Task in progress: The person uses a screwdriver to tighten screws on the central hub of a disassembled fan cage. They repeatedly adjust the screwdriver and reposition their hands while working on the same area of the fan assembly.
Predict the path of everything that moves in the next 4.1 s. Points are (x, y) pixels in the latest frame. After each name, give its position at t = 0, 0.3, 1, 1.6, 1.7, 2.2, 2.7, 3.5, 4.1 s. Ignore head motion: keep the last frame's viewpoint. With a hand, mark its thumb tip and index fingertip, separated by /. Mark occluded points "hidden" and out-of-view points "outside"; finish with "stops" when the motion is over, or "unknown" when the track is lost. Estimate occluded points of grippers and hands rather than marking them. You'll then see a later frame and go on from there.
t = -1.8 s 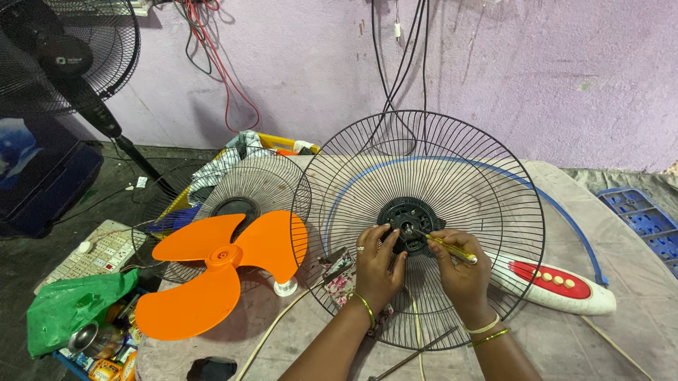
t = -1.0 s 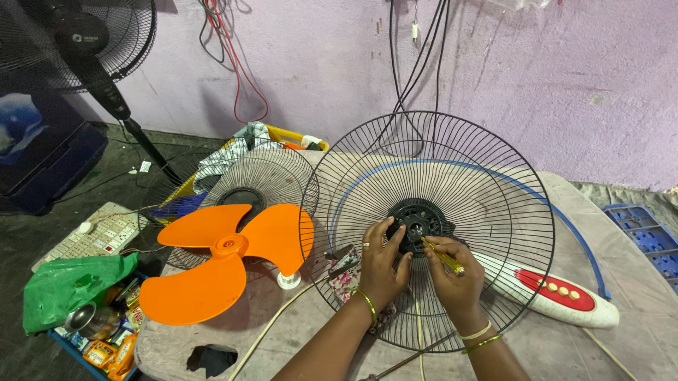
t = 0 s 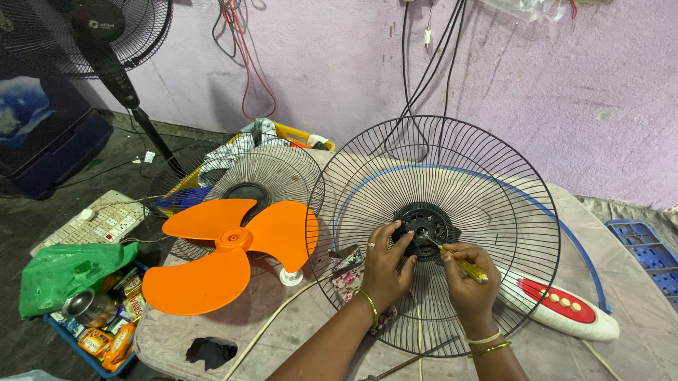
left hand: (414, 260)/(412, 233) (413, 261)/(415, 233) (411, 262)/(419, 231) (416, 263)/(418, 230) (414, 263)/(418, 230) (412, 261)/(424, 233) (412, 259)/(414, 251) (405, 256)/(418, 235) (405, 257)/(419, 236)
right hand: (448, 254)/(455, 254) (440, 253)/(446, 251) (450, 250)/(458, 245) (441, 255)/(446, 252) (441, 254)/(447, 252) (454, 261)/(463, 257) (446, 268)/(455, 261) (447, 256)/(453, 253) (448, 254)/(456, 251)

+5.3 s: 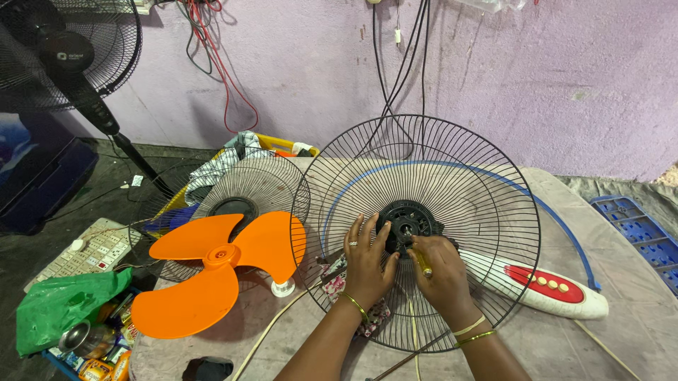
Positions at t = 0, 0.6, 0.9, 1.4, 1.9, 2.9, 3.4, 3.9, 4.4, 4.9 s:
yellow-handled screwdriver: (420, 259) (418, 263) (410, 263) (416, 257) (420, 254) (443, 247) (421, 249) (438, 247) (445, 239) (464, 240)
left hand: (395, 256)/(388, 223) (395, 255)/(385, 222) (395, 255)/(387, 222) (395, 255)/(386, 222) (395, 256)/(387, 223) (397, 256)/(400, 238) (395, 254)/(387, 226) stops
right hand: (411, 254)/(415, 243) (409, 258)/(408, 248) (406, 263)/(405, 249) (405, 254)/(411, 245) (409, 250)/(414, 242) (430, 245)/(439, 238) (412, 246)/(421, 241) (424, 243)/(432, 241) (438, 236)/(438, 235) (466, 236)/(465, 236)

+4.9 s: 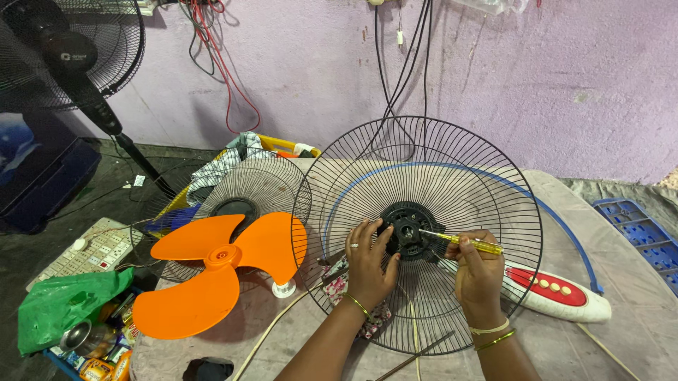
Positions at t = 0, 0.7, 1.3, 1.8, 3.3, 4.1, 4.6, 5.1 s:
yellow-handled screwdriver: (464, 241) (431, 247) (427, 267) (413, 259) (409, 263) (418, 271) (412, 261) (412, 263)
right hand: (465, 238)/(464, 237) (422, 247)/(429, 241) (415, 261)/(424, 258) (403, 257)/(408, 250) (402, 262)/(403, 250) (412, 272)/(414, 262) (403, 257)/(407, 251) (402, 259)/(407, 254)

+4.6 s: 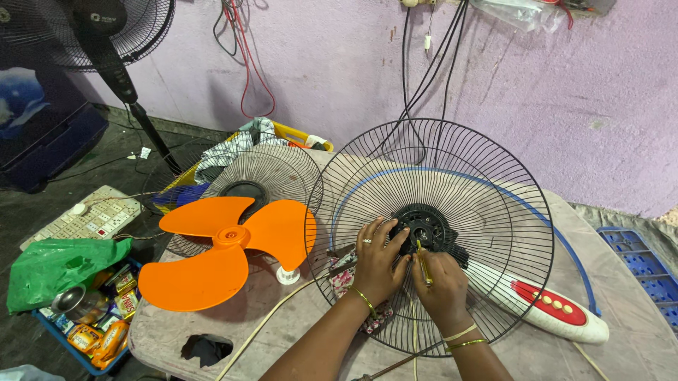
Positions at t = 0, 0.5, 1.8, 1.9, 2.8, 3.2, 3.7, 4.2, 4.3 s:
yellow-handled screwdriver: (424, 264) (424, 266) (470, 258) (464, 258) (436, 259) (449, 251) (457, 255) stops
left hand: (407, 257)/(407, 230) (407, 258)/(407, 230) (410, 264)/(409, 232) (416, 269)/(413, 233) (412, 261)/(402, 224) stops
right hand: (415, 259)/(420, 253) (415, 261)/(420, 256) (460, 248)/(466, 245) (453, 249)/(459, 245) (427, 254)/(436, 248) (436, 246)/(437, 241) (446, 248)/(447, 243) stops

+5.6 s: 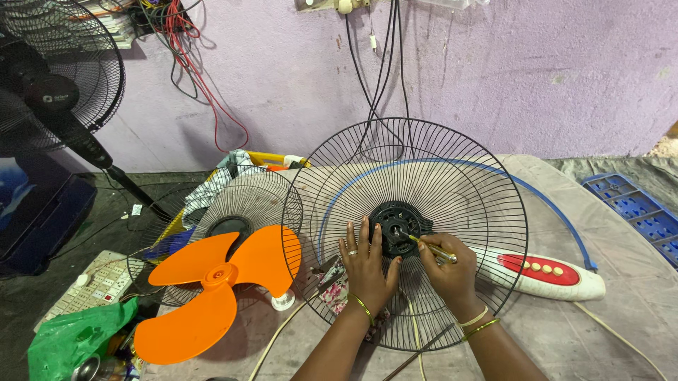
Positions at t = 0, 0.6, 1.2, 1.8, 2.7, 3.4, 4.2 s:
yellow-handled screwdriver: (432, 248) (443, 249) (436, 244) (428, 248) (415, 250) (416, 250) (419, 255)
right hand: (424, 246)/(424, 242) (431, 242)/(434, 240) (430, 244)/(432, 238) (420, 244)/(424, 237) (408, 248)/(413, 238) (409, 251)/(412, 238) (413, 253)/(415, 242)

